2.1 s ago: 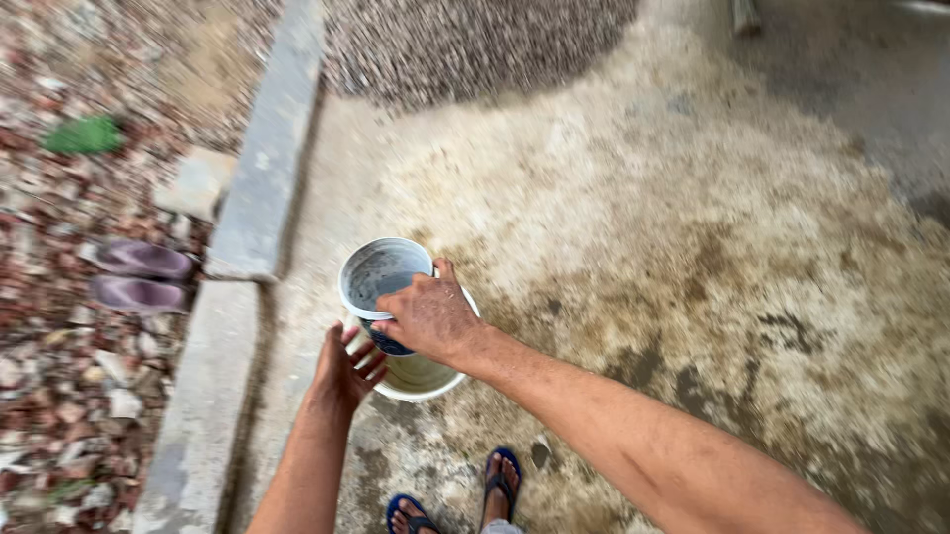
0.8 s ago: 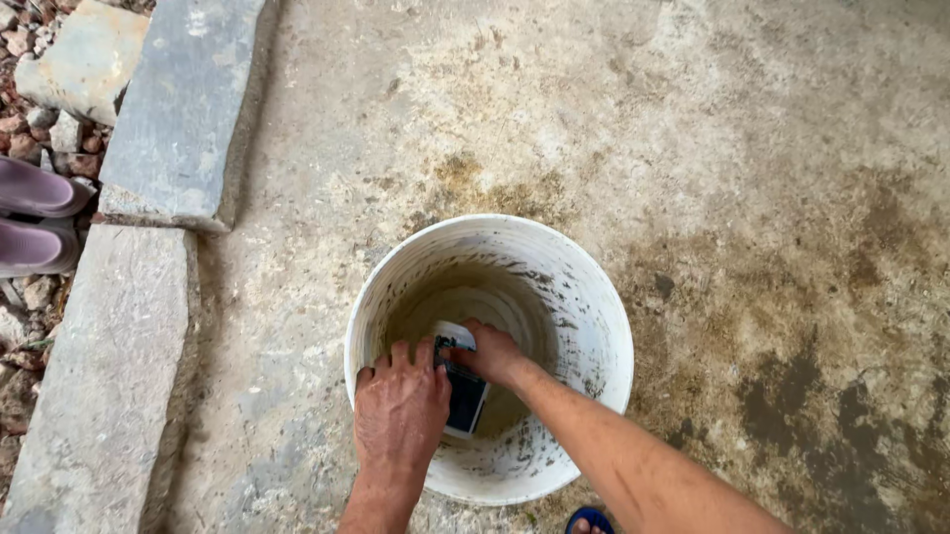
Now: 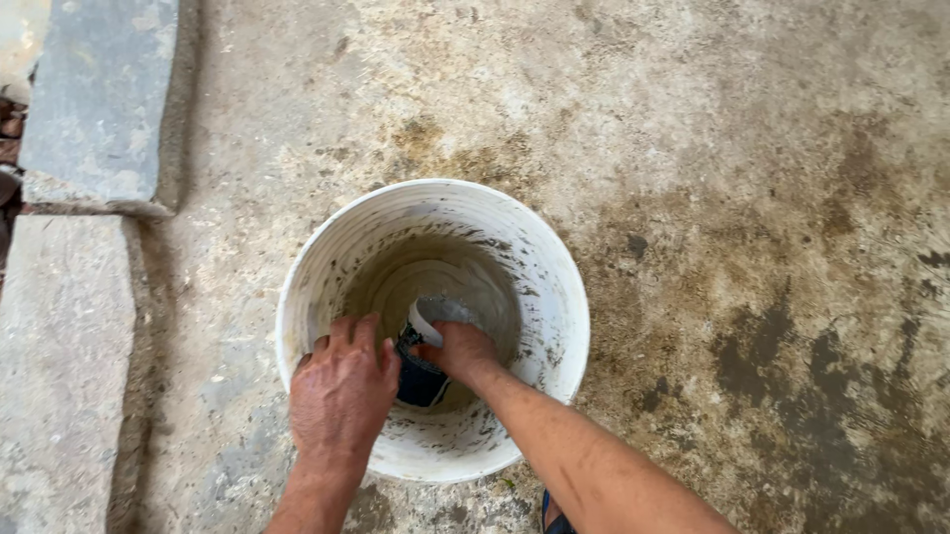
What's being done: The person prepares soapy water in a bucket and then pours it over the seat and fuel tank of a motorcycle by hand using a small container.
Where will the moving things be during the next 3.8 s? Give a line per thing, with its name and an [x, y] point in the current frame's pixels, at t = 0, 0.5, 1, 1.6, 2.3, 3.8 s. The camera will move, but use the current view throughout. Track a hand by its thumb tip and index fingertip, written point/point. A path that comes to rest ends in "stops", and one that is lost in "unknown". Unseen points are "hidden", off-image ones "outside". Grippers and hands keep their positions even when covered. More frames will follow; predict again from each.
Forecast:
small blue and white plastic container: [433, 350] [430, 339] [429, 321] [433, 326] [414, 348] [227, 468]
left hand: [387, 341]/[365, 322] [390, 335]/[368, 318] [380, 329]/[360, 320] [365, 319]/[353, 334] [363, 342]/[346, 362] [250, 413]/[332, 381]
right hand: [410, 353]/[430, 330] [419, 373]/[424, 350] [416, 353]/[418, 337] [408, 333]/[424, 327] [412, 320]/[436, 329] outside

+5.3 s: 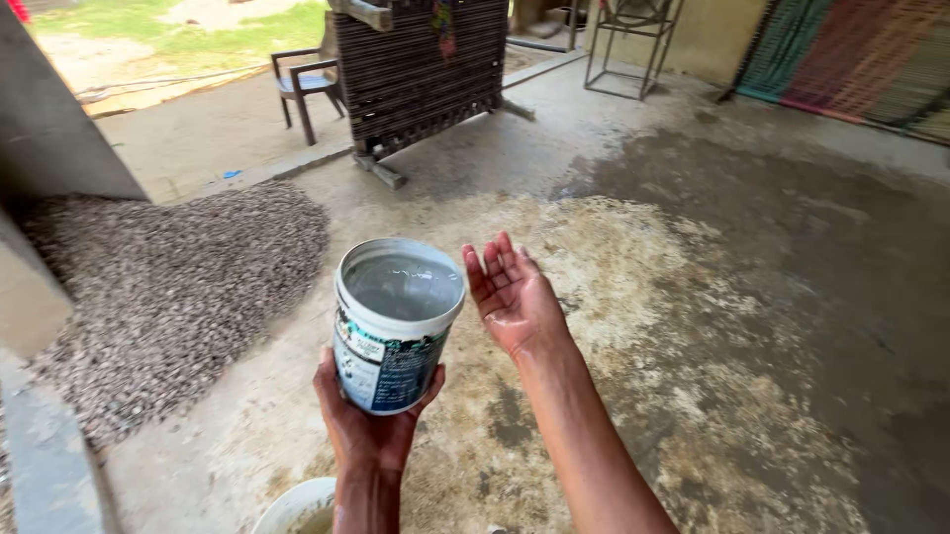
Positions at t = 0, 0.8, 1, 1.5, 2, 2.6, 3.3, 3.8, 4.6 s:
small blue and white plastic container: [393, 326] [551, 313] [565, 306] [551, 276] [516, 232] [464, 209] [457, 185] [466, 173] [470, 155]
left hand: [322, 356]/[369, 323] [485, 317]/[518, 306] [501, 307]/[537, 299] [491, 274]/[522, 275] [457, 227]/[495, 233] [412, 203]/[449, 212] [412, 181]/[442, 186] [425, 169]/[452, 175] [429, 151]/[453, 157]
right hand: [523, 247]/[499, 237] [593, 267]/[579, 257] [630, 283]/[615, 280] [599, 243]/[594, 233] [570, 213]/[556, 208] [525, 180]/[512, 178] [499, 164]/[486, 161] [498, 162]/[498, 159] [494, 156]/[482, 152]

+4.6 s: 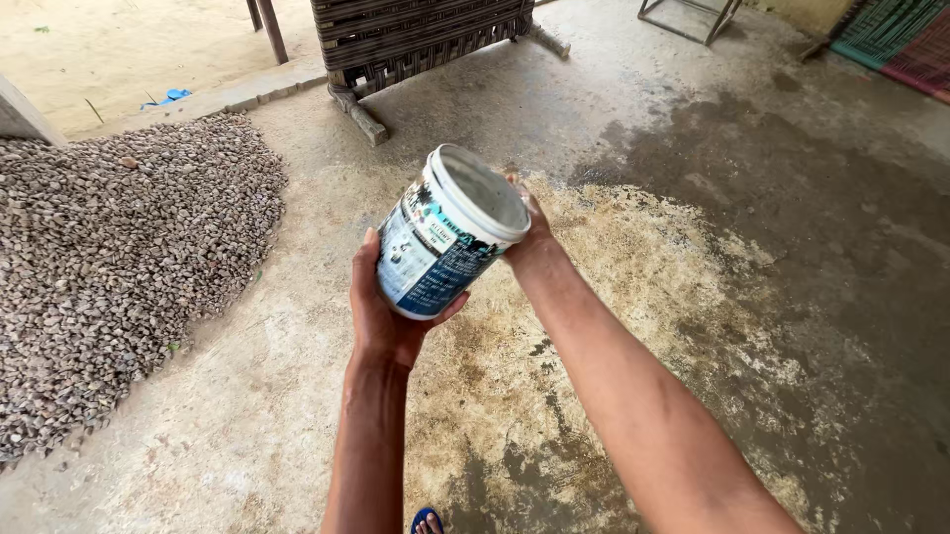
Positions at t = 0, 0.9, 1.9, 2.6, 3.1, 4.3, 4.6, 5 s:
small blue and white plastic container: [448, 234] [474, 214] [617, 222] [644, 209] [681, 212] [534, 173] [471, 171] [413, 163]
left hand: [369, 238]/[420, 227] [400, 209]/[453, 208] [554, 205]/[596, 218] [585, 196]/[623, 207] [617, 193]/[658, 207] [473, 156]/[514, 167] [410, 167]/[455, 171] [344, 163]/[387, 163]
right hand: [500, 177]/[482, 174] [542, 160]/[523, 157] [685, 173]/[668, 162] [712, 184]/[704, 168] [726, 184]/[723, 171] [596, 141]/[575, 132] [534, 122]/[509, 116] [469, 110]/[443, 107]

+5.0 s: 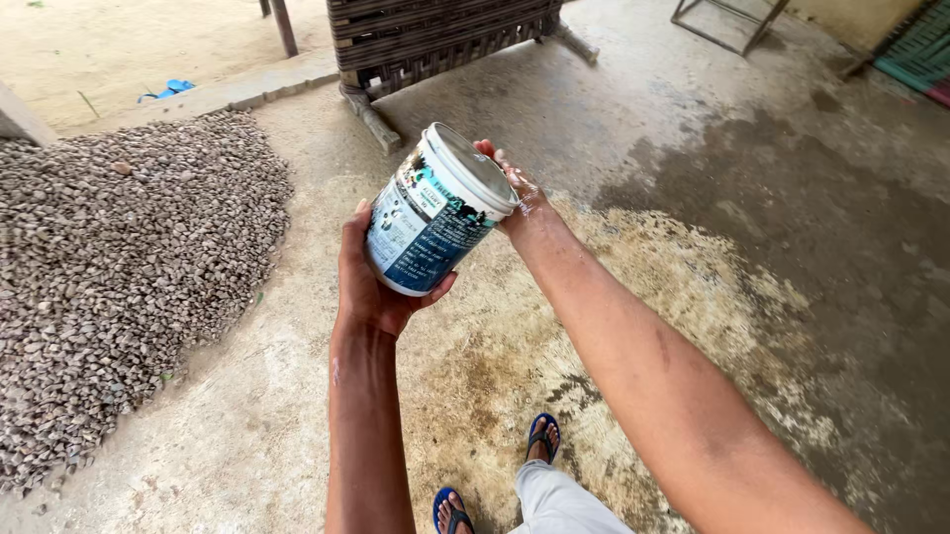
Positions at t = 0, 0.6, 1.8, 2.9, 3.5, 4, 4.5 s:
small blue and white plastic container: [438, 211] [419, 170] [474, 118] [458, 85] [479, 70] [547, 29] [611, 31]
left hand: [363, 212]/[409, 208] [354, 175]/[399, 170] [422, 117]/[452, 119] [409, 75]/[438, 85] [431, 67]/[464, 66] [516, 54]/[548, 51] [565, 32]/[596, 44]
right hand: [495, 144]/[467, 141] [461, 113]/[433, 112] [505, 81]/[476, 80] [508, 59]/[478, 59] [556, 16]/[525, 28] [548, 14]/[559, 0] [595, 16]/outside

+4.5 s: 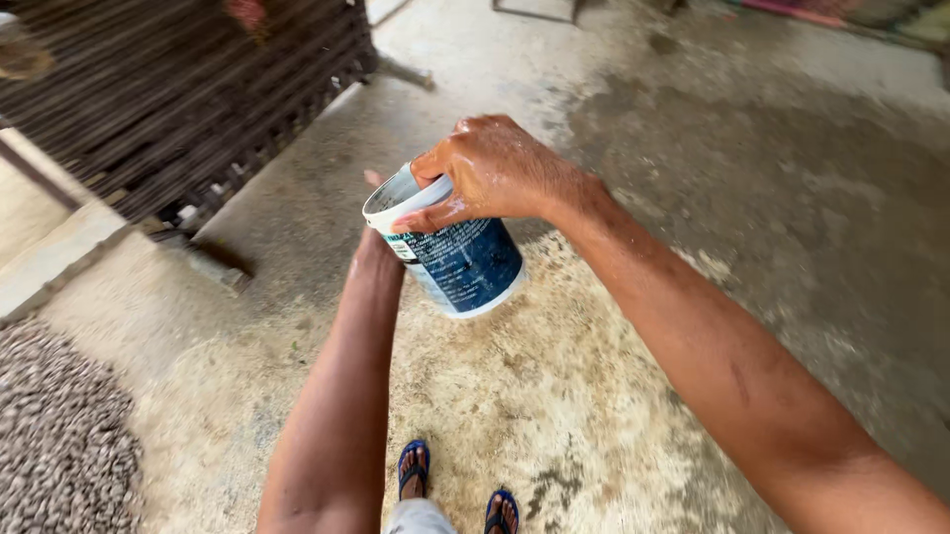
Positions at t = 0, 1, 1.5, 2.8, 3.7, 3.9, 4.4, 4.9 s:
small blue and white plastic container: [447, 242] [481, 222] [536, 235] [704, 252] [601, 147] [582, 127] [571, 110] [606, 90]
left hand: [382, 173]/[430, 173] [507, 161]/[515, 170] [572, 196]/[585, 203] [747, 212]/[765, 223] [627, 125]/[646, 141] [622, 110]/[640, 121] [590, 82]/[608, 94] [608, 68]/[626, 74]
right hand: [412, 244]/[424, 183] [446, 212]/[492, 192] [506, 213]/[546, 186] [671, 219]/[731, 230] [576, 110]/[618, 130] [559, 95]/[603, 107] [546, 78]/[588, 88] [576, 57]/[593, 59]

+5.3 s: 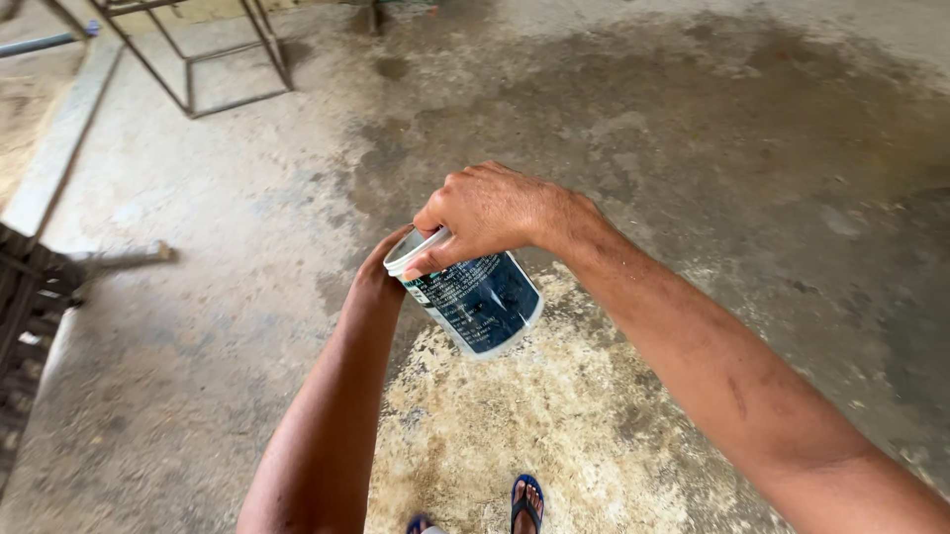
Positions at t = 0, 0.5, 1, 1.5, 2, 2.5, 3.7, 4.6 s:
small blue and white plastic container: [466, 288] [488, 216] [490, 186] [524, 177] [565, 147] [583, 148] [541, 117] [538, 90]
left hand: [420, 215]/[445, 212] [476, 166]/[495, 164] unknown
right hand: [415, 285]/[451, 251] [444, 193]/[483, 180] [458, 157]/[494, 155] [493, 149]/[526, 149] [535, 125]/[575, 128] [551, 118]/[574, 109] [513, 93]/[548, 99] [517, 79]/[545, 78]

